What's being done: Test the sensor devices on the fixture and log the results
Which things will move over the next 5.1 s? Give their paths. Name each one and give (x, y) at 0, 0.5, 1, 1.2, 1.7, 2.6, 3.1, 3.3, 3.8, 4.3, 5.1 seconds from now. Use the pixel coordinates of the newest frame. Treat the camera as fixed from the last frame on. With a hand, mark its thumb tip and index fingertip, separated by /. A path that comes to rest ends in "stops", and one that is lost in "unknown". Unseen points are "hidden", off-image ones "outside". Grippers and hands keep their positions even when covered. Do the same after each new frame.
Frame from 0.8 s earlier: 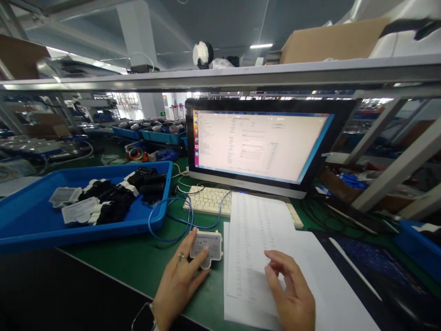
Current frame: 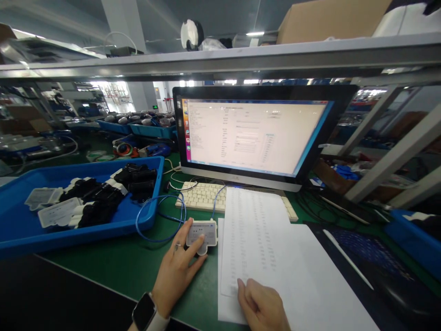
left hand: (200, 251)/(204, 237) (200, 252)/(204, 237) (200, 252)/(204, 238) (200, 251)/(203, 238) (199, 252)/(204, 238) (200, 252)/(204, 238) (199, 252)/(203, 238) (199, 252)/(204, 238) (199, 251)/(204, 238) (200, 252)/(204, 237) (186, 243)/(181, 226)
right hand: (240, 284)/(250, 312) (242, 284)/(252, 313) (241, 284)/(251, 313) (242, 284)/(252, 313) (242, 284)/(253, 314) (247, 287)/(255, 320) (260, 293)/(268, 328) unknown

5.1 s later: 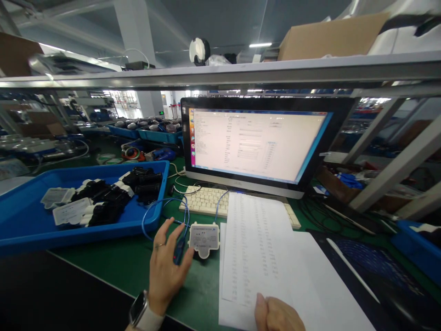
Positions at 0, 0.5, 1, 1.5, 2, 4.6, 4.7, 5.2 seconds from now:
blue cable with probe head: (180, 247) (177, 250) (182, 222) (196, 225) (194, 232) (190, 230) (181, 230) (178, 231)
white pen: (353, 269) (353, 269) (353, 269) (353, 269) (353, 269) (353, 269) (353, 269) (342, 254)
left hand: (189, 245)/(184, 228) (179, 258)/(177, 251) (182, 237)/(182, 224) (195, 231)/(195, 221) (194, 240)/(197, 229) (190, 241)/(191, 229) (183, 238)/(182, 225) (183, 230)/(179, 219)

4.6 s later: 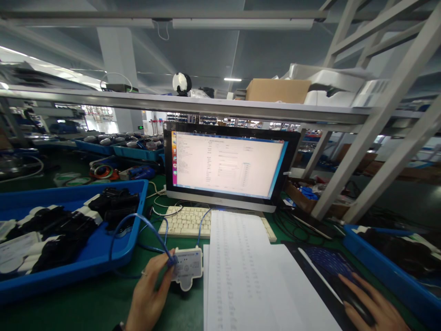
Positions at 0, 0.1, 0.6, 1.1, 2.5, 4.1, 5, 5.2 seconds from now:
blue cable with probe head: (171, 260) (160, 262) (157, 263) (166, 263) stops
white pen: (320, 275) (320, 275) (312, 265) (297, 295) (276, 308) outside hidden hidden
black computer mouse: hidden (360, 305) (354, 303) (344, 301) stops
left hand: (171, 273)/(173, 258) (163, 271)/(162, 255) (164, 261)/(159, 247) outside outside outside unknown

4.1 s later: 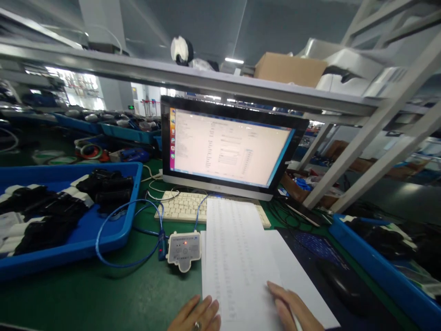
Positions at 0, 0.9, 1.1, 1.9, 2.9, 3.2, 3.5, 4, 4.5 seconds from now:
white pen: (294, 316) hidden hidden (272, 284) (284, 281) stops

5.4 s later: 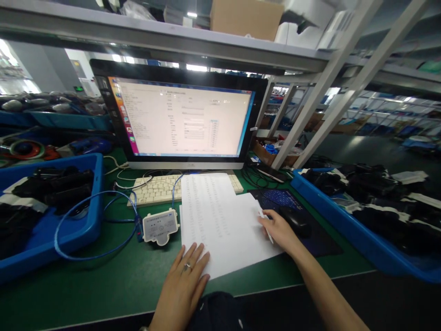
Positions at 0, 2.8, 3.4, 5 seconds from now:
black sensor device with white lid: hidden (321, 169) (154, 236) (161, 234)
white pen: (266, 227) (253, 221) stops
left hand: (205, 274)/(211, 257) (149, 267)/(142, 246) (158, 267)/(137, 244) (152, 276)/(143, 248)
right hand: (259, 218)/(261, 217) (317, 176)/(332, 157) (176, 237)/(145, 225) (162, 231)/(156, 220)

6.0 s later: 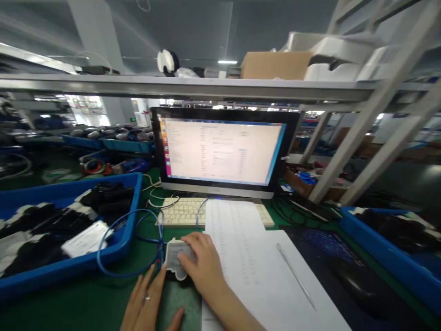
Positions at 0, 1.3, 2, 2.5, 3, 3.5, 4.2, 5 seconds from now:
blue cable with probe head: (159, 257) (159, 257) (159, 257) (159, 257) (159, 257) (159, 257) (159, 257) (147, 256)
left hand: (172, 304)/(165, 269) (176, 309)/(163, 270) (176, 311)/(164, 270) (175, 310)/(164, 270) (175, 310)/(164, 271) (175, 309)/(163, 271) (149, 262)/(150, 257) (147, 263)/(152, 252)
right hand: (180, 256)/(179, 241) (182, 254)/(181, 241) (182, 255)/(180, 242) (182, 254)/(180, 243) (182, 255)/(180, 242) (183, 254)/(180, 242) (190, 251)/(181, 240) (189, 252)/(181, 239)

